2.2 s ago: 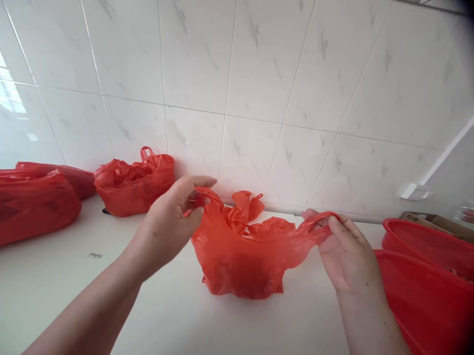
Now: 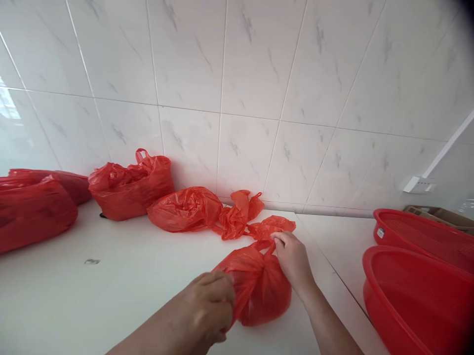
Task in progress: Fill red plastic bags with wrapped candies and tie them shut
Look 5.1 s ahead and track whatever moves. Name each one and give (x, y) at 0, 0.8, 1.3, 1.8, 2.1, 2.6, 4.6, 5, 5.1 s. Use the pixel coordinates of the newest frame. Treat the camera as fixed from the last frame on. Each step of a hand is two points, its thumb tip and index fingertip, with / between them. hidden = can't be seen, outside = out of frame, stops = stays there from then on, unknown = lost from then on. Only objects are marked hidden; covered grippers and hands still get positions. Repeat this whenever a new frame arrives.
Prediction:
filled red plastic bag: (256, 284) (245, 292) (131, 279) (48, 269) (37, 279) stops
red plastic bag: (271, 228) (271, 228) (271, 228) (271, 242) (272, 243) (255, 262) (224, 275) (226, 281) (223, 278)
left hand: (218, 319)/(216, 345) (208, 281)/(232, 277) unknown
right hand: (275, 238)/(266, 239) (273, 250)/(274, 230) (268, 248)/(269, 229) (271, 251)/(270, 250) (284, 248)/(280, 249) (253, 256)/(257, 260) (256, 257)/(248, 267) (265, 251)/(256, 261) (276, 238)/(273, 242)

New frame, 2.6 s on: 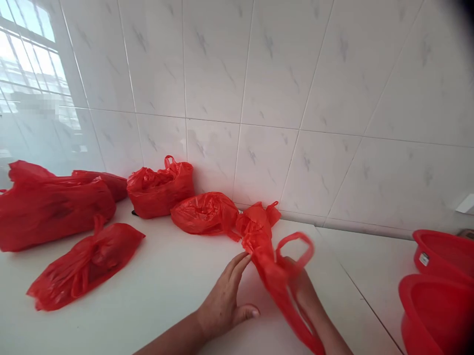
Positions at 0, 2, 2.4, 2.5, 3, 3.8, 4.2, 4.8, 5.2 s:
red plastic bag: (273, 271) (247, 281) (247, 288) (243, 284) (245, 297) (242, 296) (250, 298) (249, 303) (252, 304)
left hand: (255, 315)/(248, 257) (238, 295)/(247, 290) (243, 320)/(250, 313) (249, 327)/(252, 318) (244, 308)/(253, 303) (220, 302)/(236, 280) (243, 297)/(251, 304) (237, 302)/(240, 308) (226, 280)/(236, 281)
right hand: (269, 266)/(272, 271) (272, 268)/(263, 277) (281, 263)/(272, 272) (294, 250)/(290, 255) (260, 294)/(255, 300) (266, 316)/(250, 286) (262, 300)/(253, 267) (259, 293)/(252, 277) (258, 314)/(247, 289)

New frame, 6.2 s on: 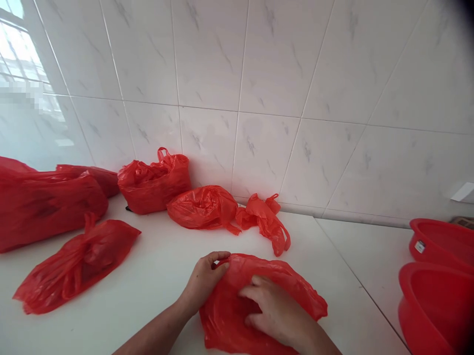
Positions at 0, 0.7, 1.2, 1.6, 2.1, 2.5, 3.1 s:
left hand: (227, 264)/(231, 255) (241, 297)/(245, 303) (225, 259)/(227, 257) (223, 259)/(225, 260) (223, 259)/(224, 266) stops
right hand: (254, 316)/(243, 305) (258, 308)/(249, 294) (257, 307)/(245, 284) (265, 271)/(257, 263) (312, 249)/(308, 253) (307, 262)/(302, 264) (312, 260)/(308, 253)

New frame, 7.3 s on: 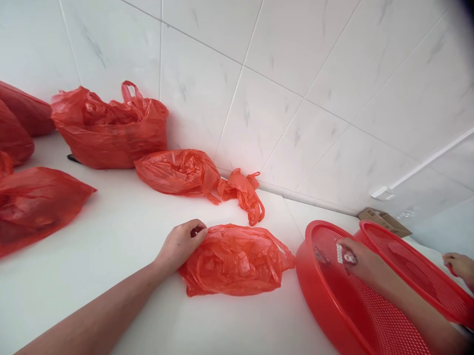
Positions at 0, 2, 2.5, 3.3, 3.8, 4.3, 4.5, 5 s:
handful of red wrapped candies: (347, 255) (230, 263) (230, 263) (230, 263) (230, 263) (230, 263) (230, 263) (224, 258)
handful of red wrapped candies: hidden hidden hidden (300, 276) (249, 248) (253, 243) (253, 243) (249, 242)
left hand: (206, 230)/(206, 237) (206, 231)/(206, 236) (206, 231)/(207, 236) (205, 232)/(207, 237) (205, 233)/(207, 237) (209, 233)/(208, 238) (211, 239)/(210, 240) (206, 225)/(207, 211)

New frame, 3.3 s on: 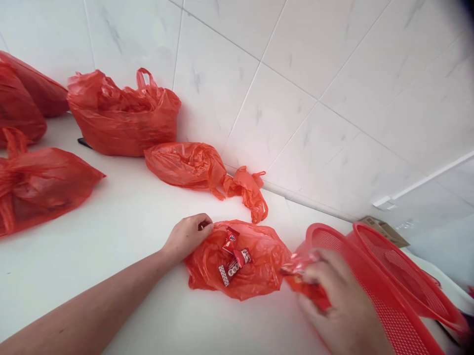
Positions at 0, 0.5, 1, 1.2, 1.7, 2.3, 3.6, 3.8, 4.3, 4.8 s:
red plastic bag: (237, 259) (235, 258) (235, 258) (235, 258) (234, 254) (241, 250) (263, 257) (265, 275) (259, 286) (253, 280)
handful of red wrapped candies: (233, 258) (233, 258) (233, 258) (233, 258) (228, 252) (232, 250) (263, 252) (256, 268) hidden hidden
handful of red wrapped candies: (304, 276) (252, 245) (256, 240) (256, 240) (253, 239) (260, 255) (278, 266) hidden hidden hidden
left hand: (211, 226)/(212, 231) (211, 226)/(212, 231) (215, 227)/(212, 231) (217, 232)/(215, 234) (214, 218)/(214, 205) (211, 219)/(209, 209) (262, 196)/(258, 182) (276, 245)/(286, 228) (278, 281)/(284, 266) (251, 239)/(255, 247)
right hand: (309, 289)/(305, 287) (255, 247)/(253, 239) (275, 247)/(284, 231) (270, 246)/(275, 236) (281, 241)/(279, 254) (286, 255)/(283, 246) (319, 249)/(298, 244) (300, 251)/(284, 232) (277, 244)/(269, 262) (279, 256)/(256, 257)

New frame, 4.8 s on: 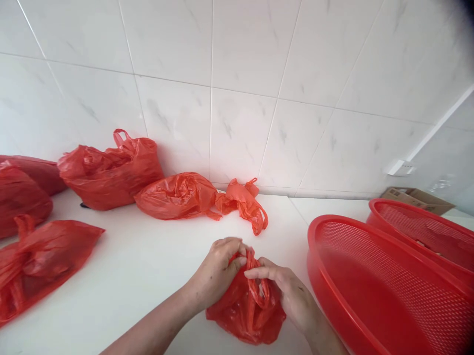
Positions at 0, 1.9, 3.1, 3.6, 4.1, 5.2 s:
red plastic bag: (247, 306) (245, 299) (247, 301) (244, 301) (247, 310) (242, 285)
right hand: (269, 270)/(248, 277) (278, 247)/(273, 252) (260, 257)/(260, 272) (264, 261)/(258, 257) (264, 265)/(259, 267) (273, 262)/(269, 260)

